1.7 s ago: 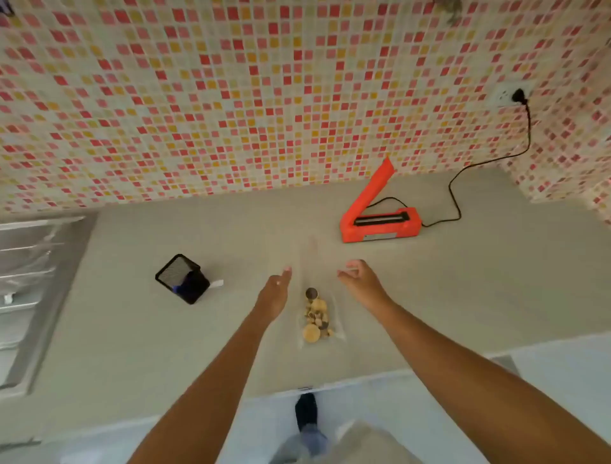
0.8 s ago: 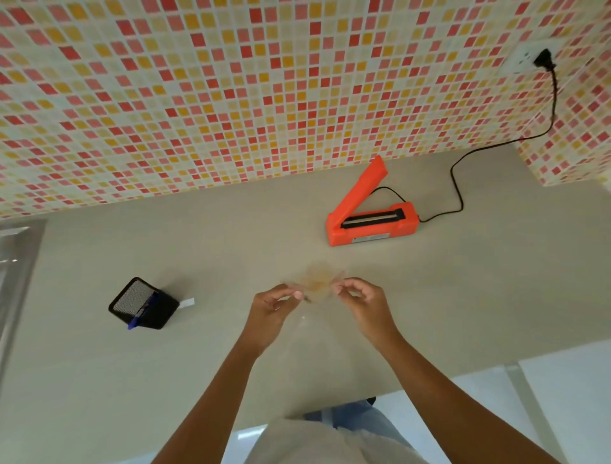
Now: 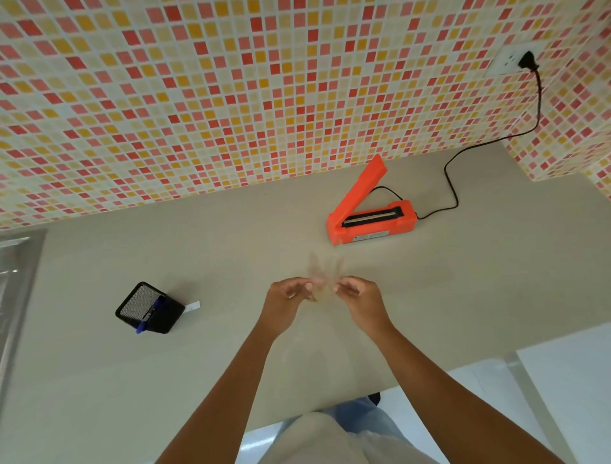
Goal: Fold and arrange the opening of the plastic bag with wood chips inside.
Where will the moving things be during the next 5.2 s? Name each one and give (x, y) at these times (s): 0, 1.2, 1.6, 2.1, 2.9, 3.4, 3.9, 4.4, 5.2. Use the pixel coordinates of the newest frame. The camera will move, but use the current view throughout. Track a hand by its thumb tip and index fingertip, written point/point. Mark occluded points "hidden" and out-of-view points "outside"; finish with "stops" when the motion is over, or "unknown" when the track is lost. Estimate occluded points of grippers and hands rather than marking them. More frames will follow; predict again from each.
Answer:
clear plastic bag of wood chips: (324, 284) (318, 310) (302, 319) (301, 324) (300, 322) (300, 325) (299, 320) stops
left hand: (309, 287)/(315, 284) (314, 317)/(316, 320) (295, 330)/(296, 331) (292, 328)/(285, 337) (290, 330)/(287, 323) (294, 326)/(280, 297) stops
right hand: (334, 288)/(331, 285) (321, 322)/(323, 323) (308, 331)/(320, 332) (310, 327)/(331, 332) (316, 326)/(312, 323) (305, 313)/(295, 312) (307, 296)/(294, 294) (305, 278)/(293, 279) (318, 279)/(306, 275)

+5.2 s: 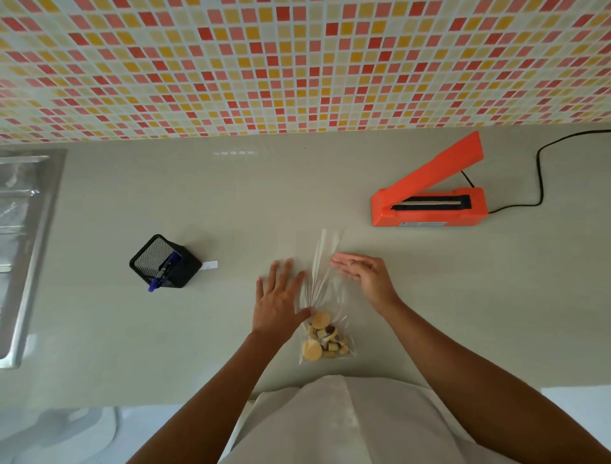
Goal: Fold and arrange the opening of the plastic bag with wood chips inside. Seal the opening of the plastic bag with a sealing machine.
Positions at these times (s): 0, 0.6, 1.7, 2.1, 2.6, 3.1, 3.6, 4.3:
clear plastic bag of wood chips: (323, 304) (324, 306) (323, 306) (325, 309) (323, 302) (324, 304) (322, 295) (408, 290)
left hand: (314, 307)/(302, 270) (312, 316)/(303, 280) (307, 320)/(317, 310) (309, 315)/(317, 309) (317, 307)/(315, 261) (315, 306)/(311, 255) (321, 305)/(300, 240) (411, 265)/(414, 267)
right hand: (350, 265)/(336, 257) (340, 271)/(325, 268) (332, 260)/(317, 250) (346, 270)/(331, 267) (358, 254)/(354, 246) (348, 285)/(352, 278) (334, 264)/(334, 272) (441, 268)/(433, 273)

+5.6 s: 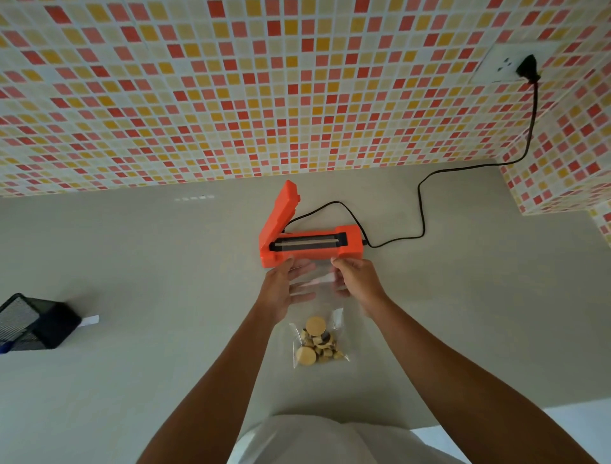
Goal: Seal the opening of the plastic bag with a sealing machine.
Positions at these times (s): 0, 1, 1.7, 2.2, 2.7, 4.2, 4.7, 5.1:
right hand: (334, 260)/(330, 272) (335, 259)/(330, 272) (297, 161)/(323, 186) (309, 195)/(323, 193) (317, 199)/(337, 200) (344, 218)/(364, 226) (346, 225)/(364, 233) (346, 231)/(364, 239)

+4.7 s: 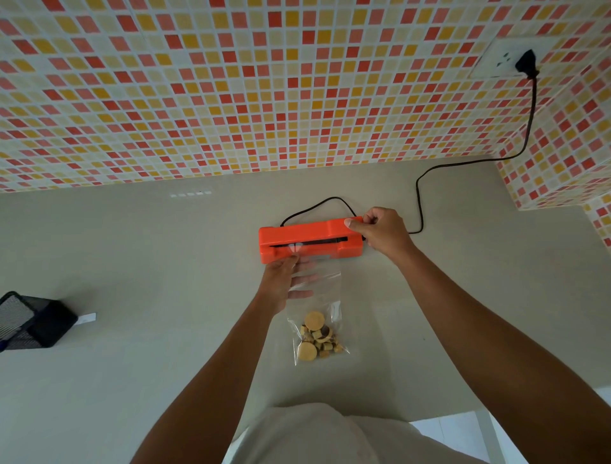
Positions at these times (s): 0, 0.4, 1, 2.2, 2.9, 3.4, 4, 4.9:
clear plastic bag of wood chips: (316, 306) (316, 307) (316, 305) (316, 306) (315, 305) (315, 303) (316, 292) (317, 288)
right hand: (346, 221)/(364, 228) (346, 226)/(365, 234) (348, 227)/(368, 233) (347, 223)/(365, 232) (290, 187)/(305, 197) (346, 246)/(352, 267) (335, 245)/(331, 247) (342, 252)/(337, 252)

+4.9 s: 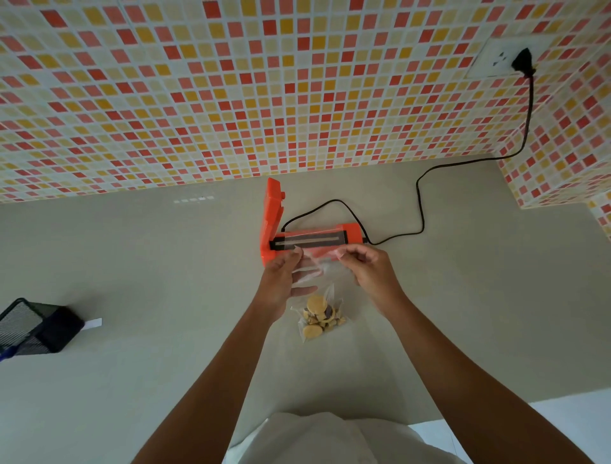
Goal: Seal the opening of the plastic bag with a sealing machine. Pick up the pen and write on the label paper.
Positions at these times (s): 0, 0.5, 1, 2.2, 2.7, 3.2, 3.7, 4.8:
clear plastic bag of wood chips: (317, 291) (311, 308) (199, 349) (172, 317) (183, 321) (175, 340) stops
blue marker pen: (13, 349) (13, 349) (13, 349) (13, 349) (13, 349) (13, 349) (3, 346) outside
left hand: (299, 249)/(314, 256) (291, 284)/(303, 286) (177, 336)/(196, 336) (159, 270)/(162, 271) (164, 285)/(166, 282) (86, 312)/(80, 298) outside outside
right hand: (342, 255)/(337, 254) (339, 290)/(336, 287) (238, 340)/(237, 337) (198, 274)/(200, 274) (200, 293)/(210, 289) (152, 308)/(152, 300) (11, 362)/(2, 375) outside

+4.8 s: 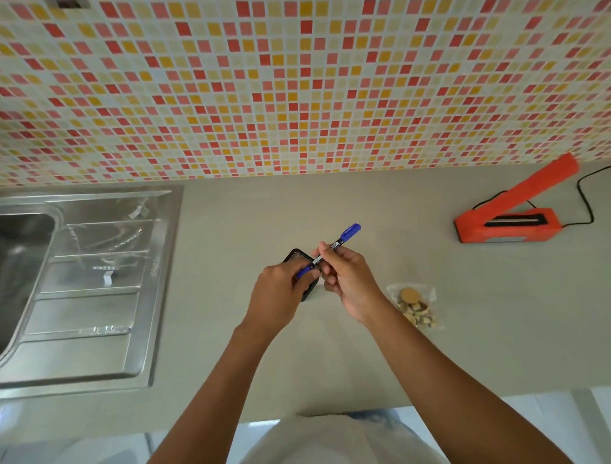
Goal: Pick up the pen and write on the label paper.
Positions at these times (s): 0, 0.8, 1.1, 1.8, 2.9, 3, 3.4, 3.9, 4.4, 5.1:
blue marker pen: (329, 250) (344, 246) (393, 245) (339, 266) (331, 266) (331, 266) (330, 265) (328, 268) (325, 276) (350, 281)
small blue pen cap: (301, 273) (290, 282) (286, 285) (268, 297) stops
black mesh pen holder: (301, 264) (301, 264) (301, 264) (301, 264) (296, 268) (291, 265) stops
left hand: (313, 271)/(308, 279) (324, 259)/(321, 279) (292, 279)/(296, 288) (269, 298)/(270, 297) (319, 301)/(320, 283) (312, 297)/(311, 282) (319, 287)/(323, 273) (319, 284)/(318, 277) (316, 287)/(321, 283) (323, 295)/(320, 300)
right hand: (319, 245)/(314, 257) (339, 237)/(334, 252) (387, 239)/(382, 247) (340, 272)/(343, 283) (337, 282)/(331, 273) (337, 282)/(331, 271) (329, 279)/(330, 274) (334, 281)/(329, 272) (337, 288)/(330, 283) (331, 262)/(327, 277)

